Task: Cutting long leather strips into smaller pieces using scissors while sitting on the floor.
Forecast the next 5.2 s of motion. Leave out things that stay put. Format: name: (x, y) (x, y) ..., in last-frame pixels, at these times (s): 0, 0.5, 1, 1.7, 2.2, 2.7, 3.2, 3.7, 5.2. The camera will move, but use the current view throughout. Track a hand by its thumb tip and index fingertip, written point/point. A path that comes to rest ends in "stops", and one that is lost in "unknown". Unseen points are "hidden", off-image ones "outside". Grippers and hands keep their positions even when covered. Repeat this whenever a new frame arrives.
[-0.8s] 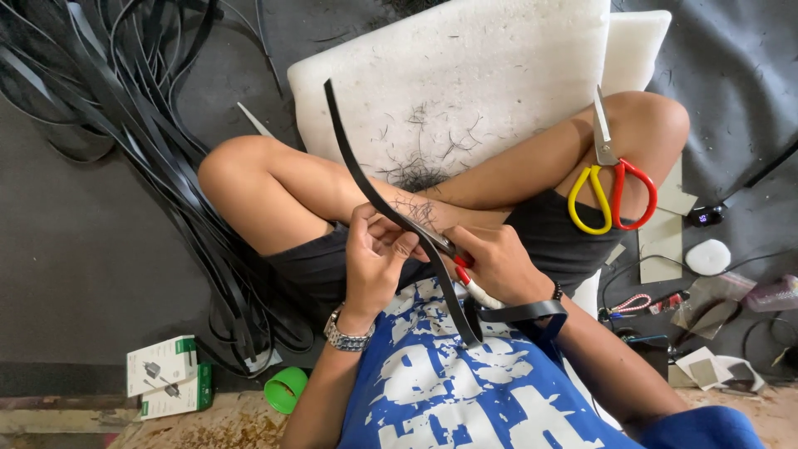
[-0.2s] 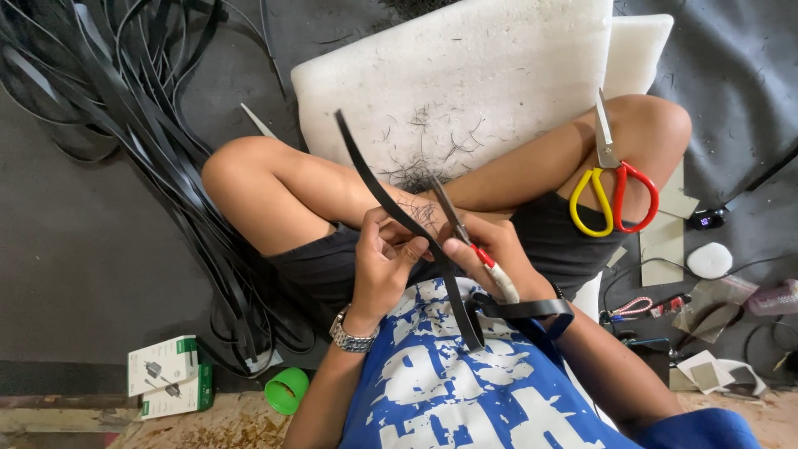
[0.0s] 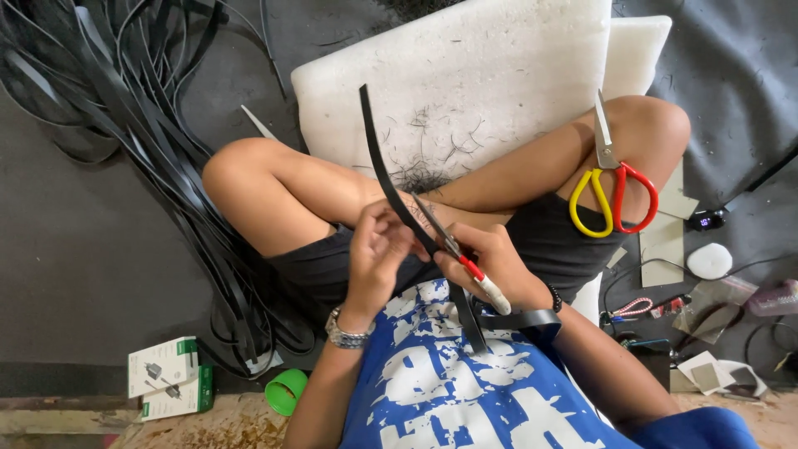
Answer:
black leather strip: (454, 287) (442, 286) (447, 289) (450, 297) (453, 302) (455, 306) (460, 313) (467, 313) (476, 323)
left hand: (407, 227)/(402, 202) (367, 207)/(361, 196) (390, 218)/(385, 208) (418, 232)/(409, 223) (384, 214)/(380, 200) (391, 219)/(370, 204) (402, 225)/(380, 203) (420, 234)/(405, 207) (388, 215)/(371, 191)
right hand: (434, 258)/(445, 262) (440, 265)/(454, 248) (446, 255)/(452, 250) (444, 244)/(450, 242) (437, 249)/(453, 269) (440, 257)/(452, 249) (443, 251)/(455, 249) stops

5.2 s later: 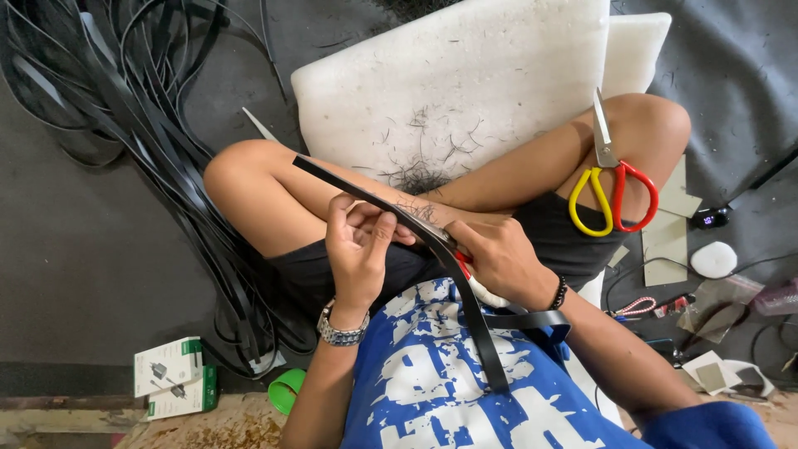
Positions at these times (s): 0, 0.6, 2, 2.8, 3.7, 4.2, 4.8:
black leather strip: (476, 322) (487, 327) (498, 329) (504, 337) (523, 336) (498, 347) (524, 338)
scissors with red and white handles: (458, 254) (462, 249) (468, 259) (463, 256) (474, 250) (461, 258) (460, 251)
left hand: (387, 215)/(370, 192) (412, 225)/(396, 198) (382, 208)/(371, 191) (405, 223)/(395, 205) (388, 213)/(387, 204) (391, 214)/(392, 206) (398, 220)/(401, 215)

